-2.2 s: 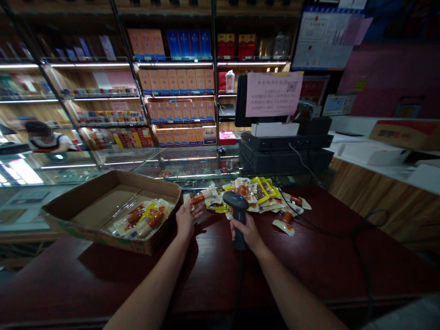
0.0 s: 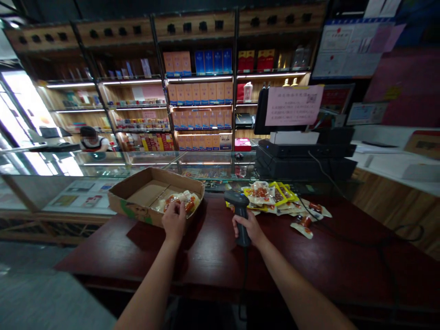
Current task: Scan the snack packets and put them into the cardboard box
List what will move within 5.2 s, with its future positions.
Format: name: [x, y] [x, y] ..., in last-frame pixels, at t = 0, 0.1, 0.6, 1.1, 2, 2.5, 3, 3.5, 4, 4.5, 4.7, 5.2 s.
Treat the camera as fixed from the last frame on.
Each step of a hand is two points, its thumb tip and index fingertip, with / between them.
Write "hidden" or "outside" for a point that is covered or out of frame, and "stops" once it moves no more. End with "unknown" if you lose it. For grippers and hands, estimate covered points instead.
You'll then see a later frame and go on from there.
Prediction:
dark gray barcode scanner: [241, 213] [246, 212] [261, 208] [257, 211] [252, 216] [254, 213] [228, 208] [239, 210] [279, 206] [276, 206] [268, 210] [262, 215]
white packet with red-brown snack: hidden hidden [236, 197] [234, 196] [233, 198] [230, 192] [183, 184] hidden hidden hidden hidden hidden
white packet with red-brown snack: hidden hidden hidden hidden hidden hidden [259, 192] [259, 192] [261, 192] [254, 195] [231, 197] [228, 198]
left hand: [183, 204]/[182, 211] [186, 200]/[185, 207] [229, 197]/[229, 207] [231, 200]/[230, 203] [224, 207]/[225, 209] [222, 200]/[221, 203] [178, 191]/[178, 193] [190, 192]/[185, 188] [256, 200]/[260, 206] [245, 197]/[246, 202] [220, 201]/[222, 204] [218, 203]/[220, 205]
right hand: [235, 216]/[234, 211] [240, 213]/[239, 211] [256, 210]/[255, 210] [253, 213]/[251, 210] [248, 220]/[246, 216] [249, 215]/[245, 212] [223, 212]/[220, 207] [233, 213]/[232, 211] [274, 208]/[273, 210] [270, 208]/[270, 212] [262, 212]/[261, 211] [257, 217]/[258, 220]

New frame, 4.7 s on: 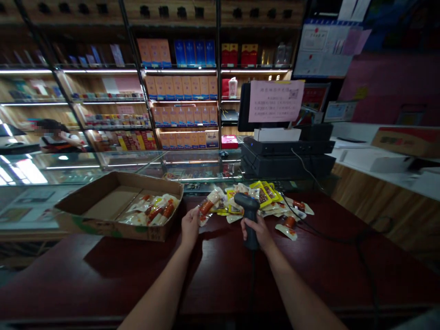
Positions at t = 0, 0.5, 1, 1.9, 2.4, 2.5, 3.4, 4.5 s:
dark gray barcode scanner: [250, 215] [244, 221] [244, 221] [207, 215] [264, 206] [273, 206] [264, 199] [279, 222]
white packet with red-brown snack: [209, 204] [205, 206] [204, 207] [136, 207] hidden hidden hidden hidden
left hand: [199, 207]/[203, 210] [197, 210]/[200, 211] [195, 211]/[199, 210] [134, 197]/[123, 195] [218, 201]/[208, 188] [232, 202]/[221, 190] [228, 196]/[221, 191] unknown
right hand: [244, 218]/[243, 216] [238, 224]/[240, 227] [239, 225]/[239, 226] [201, 221]/[199, 214] [257, 213]/[257, 210] [266, 212]/[266, 210] [261, 202]/[261, 199] [270, 228]/[267, 223]

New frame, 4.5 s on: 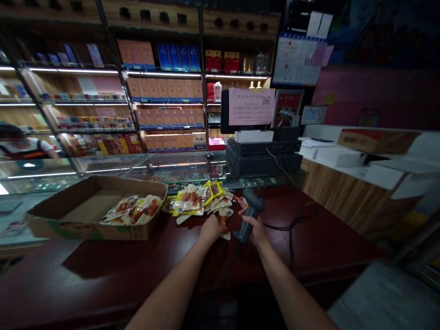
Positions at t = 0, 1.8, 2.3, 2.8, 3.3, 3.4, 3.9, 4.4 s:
dark gray barcode scanner: [252, 211] [204, 213] [175, 208] [211, 206] [215, 211] [215, 211] [213, 214] [213, 214]
white packet with red-brown snack: hidden [150, 205] [110, 210] hidden hidden hidden hidden hidden
right hand: [244, 217]/[241, 213] [198, 212]/[200, 214] [166, 205]/[169, 206] [205, 206]/[207, 209] [209, 212]/[210, 210] [209, 212]/[209, 210] [206, 215]/[207, 212] [206, 216]/[207, 214]

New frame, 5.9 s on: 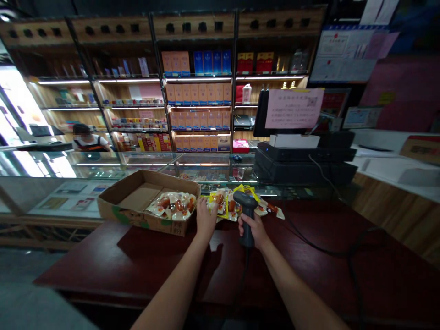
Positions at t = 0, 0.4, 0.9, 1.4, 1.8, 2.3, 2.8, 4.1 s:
dark gray barcode scanner: [247, 213] [247, 221] [249, 221] [250, 220] [250, 220] [227, 205] [211, 205] [244, 231]
white packet with red-brown snack: [219, 201] [219, 201] [217, 201] [214, 203] [215, 202] [181, 188] [171, 199] hidden
yellow-edged snack packet: hidden [223, 212] [223, 212] [223, 212] [223, 212] [223, 212] [223, 212] [214, 205]
left hand: [215, 205]/[210, 200] [214, 207]/[210, 208] [206, 208]/[206, 210] [203, 208]/[203, 212] [204, 207]/[203, 211] [170, 194]/[167, 193] [157, 191]/[147, 183] [213, 211]/[210, 203]
right hand: [241, 214]/[241, 215] [241, 222]/[242, 220] [243, 221]/[242, 218] [244, 221]/[243, 218] [244, 221]/[242, 217] [220, 207]/[221, 209] [203, 205]/[205, 205] [240, 234]/[236, 228]

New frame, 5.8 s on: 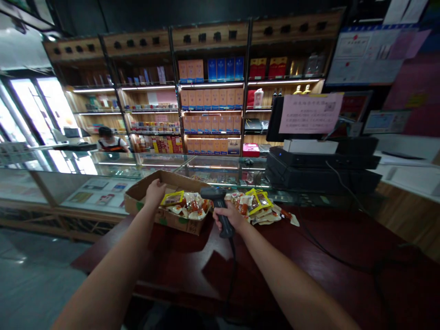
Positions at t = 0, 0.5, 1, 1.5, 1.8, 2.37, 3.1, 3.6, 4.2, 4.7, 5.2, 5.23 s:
dark gray barcode scanner: [220, 207] [259, 211] [276, 220] [277, 221] [276, 222] [275, 222] [218, 200] [231, 204] [268, 217] [266, 219] [269, 216] [269, 216]
white packet with red-brown snack: hidden [231, 203] [241, 208] [234, 204] [235, 204] [234, 204] [175, 187] [175, 198] stops
right hand: [215, 210]/[218, 214] [253, 214]/[254, 215] [270, 222]/[269, 221] [271, 223]/[270, 223] [271, 224]/[270, 225] [270, 224]/[266, 221] [213, 203]/[216, 206] [226, 206]/[227, 207] [264, 218]/[261, 215] [261, 220]/[257, 216] [263, 218]/[261, 216] [263, 218]/[262, 216]

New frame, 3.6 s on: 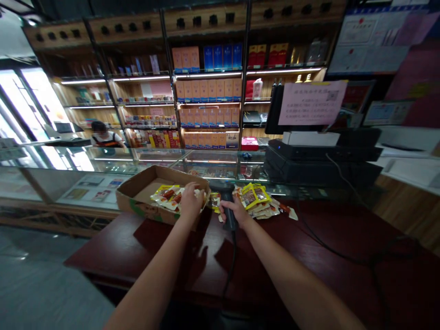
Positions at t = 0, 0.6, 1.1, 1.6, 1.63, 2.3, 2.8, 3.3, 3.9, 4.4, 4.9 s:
dark gray barcode scanner: [227, 200] [265, 212] [263, 214] [266, 211] [266, 211] [266, 212] [250, 203] [214, 196] [245, 206] [257, 212] [260, 211]
white packet with red-brown snack: hidden [230, 195] [222, 190] [227, 191] [227, 191] [227, 191] [216, 181] [166, 193] stops
left hand: [202, 191]/[201, 186] [237, 209]/[238, 196] [222, 196]/[223, 194] [224, 196]/[224, 193] [224, 196]/[223, 193] [224, 196]/[223, 194] [213, 188]/[212, 187] [163, 187]/[159, 189] [220, 199]/[217, 196] [221, 201]/[218, 205] [219, 201]/[215, 207]
right hand: [221, 201]/[222, 203] [261, 213]/[258, 210] [258, 215]/[254, 211] [260, 213]/[258, 211] [260, 213]/[259, 211] [260, 213]/[260, 212] [245, 204]/[246, 207] [208, 200]/[211, 203] [239, 207]/[240, 209] [251, 213]/[249, 210] [254, 213]/[253, 209]

